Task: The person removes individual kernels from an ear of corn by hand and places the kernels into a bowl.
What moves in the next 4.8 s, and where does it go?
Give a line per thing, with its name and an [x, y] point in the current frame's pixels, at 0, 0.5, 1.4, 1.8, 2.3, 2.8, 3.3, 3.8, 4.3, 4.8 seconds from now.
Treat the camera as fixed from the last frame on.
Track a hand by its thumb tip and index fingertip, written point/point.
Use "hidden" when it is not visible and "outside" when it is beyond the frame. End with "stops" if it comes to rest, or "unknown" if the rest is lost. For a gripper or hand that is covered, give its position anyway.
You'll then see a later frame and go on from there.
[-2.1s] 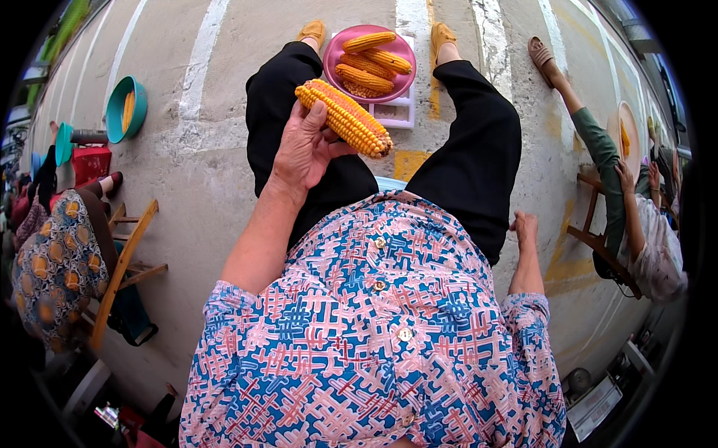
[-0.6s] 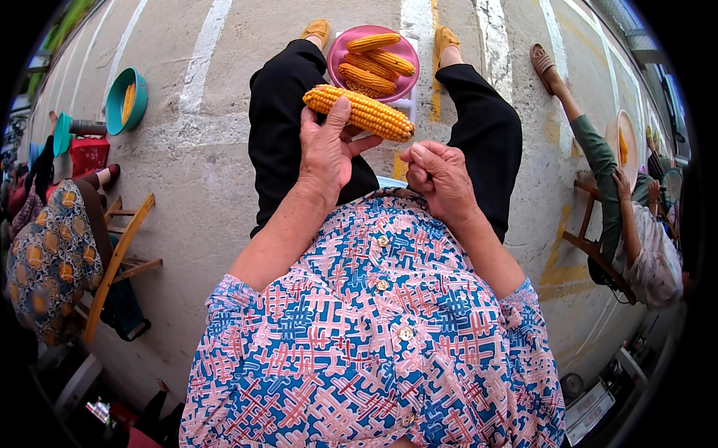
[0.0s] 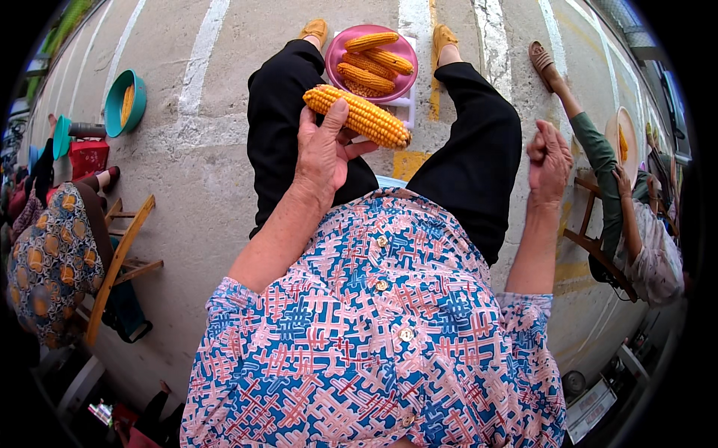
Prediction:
yellow ear of corn: [358, 116] [373, 139] [373, 145] [361, 133] [358, 130] [360, 133] [361, 137] stops
left hand: [342, 102]/[335, 94] [378, 130]/[360, 102] [384, 139]/[368, 111] [339, 111]/[355, 107] [335, 111]/[352, 103] [336, 111]/[353, 105] [340, 115]/[357, 108] [345, 115]/[353, 105] [335, 114]/[352, 107] [342, 114]/[357, 117]
right hand: [541, 130]/[535, 124] [508, 207]/[511, 204] [534, 140]/[539, 139] [533, 134]/[522, 136] [407, 173]/[412, 140] [404, 162]/[404, 149] [400, 169]/[402, 163] [401, 168]/[405, 176] [449, 144]/[444, 149] [524, 188]/[525, 195]

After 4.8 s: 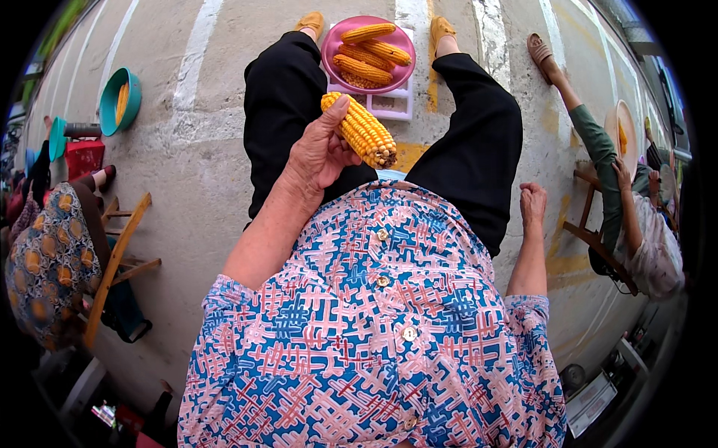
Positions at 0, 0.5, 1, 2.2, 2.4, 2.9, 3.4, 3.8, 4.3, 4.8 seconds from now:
left hand: [339, 103]/[354, 107] [348, 102]/[358, 110] [365, 107]/[355, 110] [373, 109]/[359, 112] [371, 109]/[359, 112] [367, 105]/[358, 114] [353, 98]/[358, 113] stops
right hand: [524, 180]/[525, 187] [467, 145]/[462, 141] [399, 165]/[406, 168] [411, 171]/[406, 168] [408, 164]/[406, 166] [409, 160]/[403, 162] [412, 154]/[405, 162] [406, 158]/[402, 166] [423, 150]/[419, 156] [540, 173]/[547, 164]

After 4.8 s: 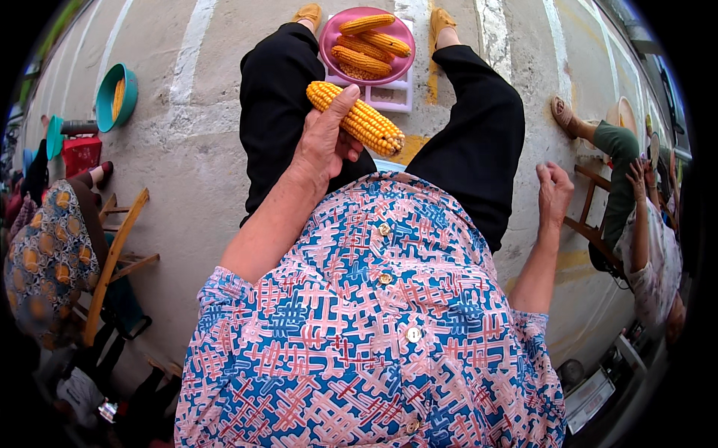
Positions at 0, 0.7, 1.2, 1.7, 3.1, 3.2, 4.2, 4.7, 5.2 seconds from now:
left hand: [351, 89]/[356, 106] [355, 91]/[357, 105] [361, 94]/[358, 107] [359, 93]/[359, 107] [328, 88]/[347, 95] [328, 89]/[346, 96] [339, 91]/[355, 100] [337, 90]/[357, 99] [342, 93]/[361, 106]
right hand: [542, 166]/[548, 157] [401, 152]/[402, 162] [401, 151]/[400, 163] [407, 151]/[401, 159] [533, 172]/[537, 180] [521, 152]/[523, 157] [395, 142]/[394, 146] [403, 140]/[401, 143] [534, 167]/[545, 152]

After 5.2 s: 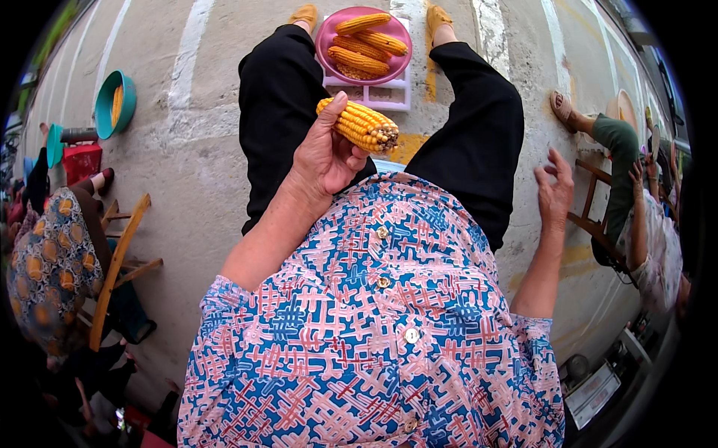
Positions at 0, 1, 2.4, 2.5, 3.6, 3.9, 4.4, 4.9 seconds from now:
left hand: [337, 96]/[357, 108] [345, 111]/[355, 109] [360, 110]/[357, 110] [360, 111]/[357, 110] [365, 115]/[354, 108] [365, 114]/[354, 108] [364, 113]/[352, 107] [369, 117]/[351, 107]
right hand: [534, 163]/[544, 147] [410, 161]/[405, 135] [409, 156]/[399, 143] [409, 157]/[398, 143] [409, 163]/[396, 148] [415, 165]/[397, 146] [405, 158]/[397, 145] [405, 161]/[394, 149]

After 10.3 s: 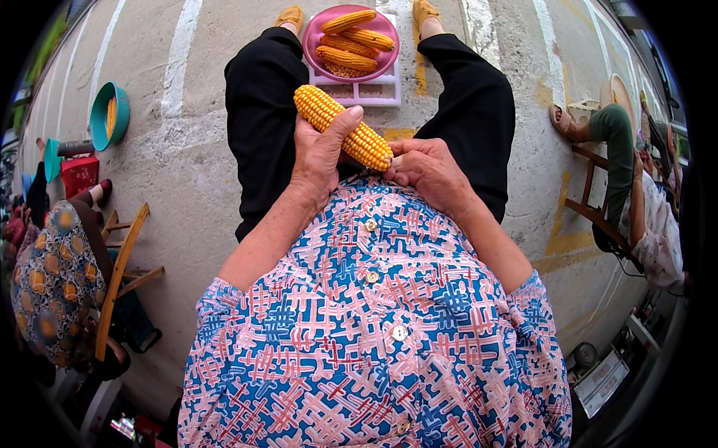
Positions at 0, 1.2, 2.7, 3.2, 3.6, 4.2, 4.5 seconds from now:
yellow ear of corn: [343, 128] [348, 130] [343, 129] [334, 126] [331, 125] [324, 127] [322, 126]
left hand: [357, 111]/[337, 104] [363, 108]/[342, 103] [352, 107]/[337, 101] [336, 104]/[332, 102] [324, 101]/[326, 101] [317, 104]/[319, 105] [314, 102]/[319, 103]
right hand: [396, 161]/[377, 155] [383, 172]/[377, 173] [382, 165]/[374, 165] [398, 148]/[375, 151] [453, 107]/[410, 121] [480, 181]/[478, 184] [466, 184]/[461, 189]

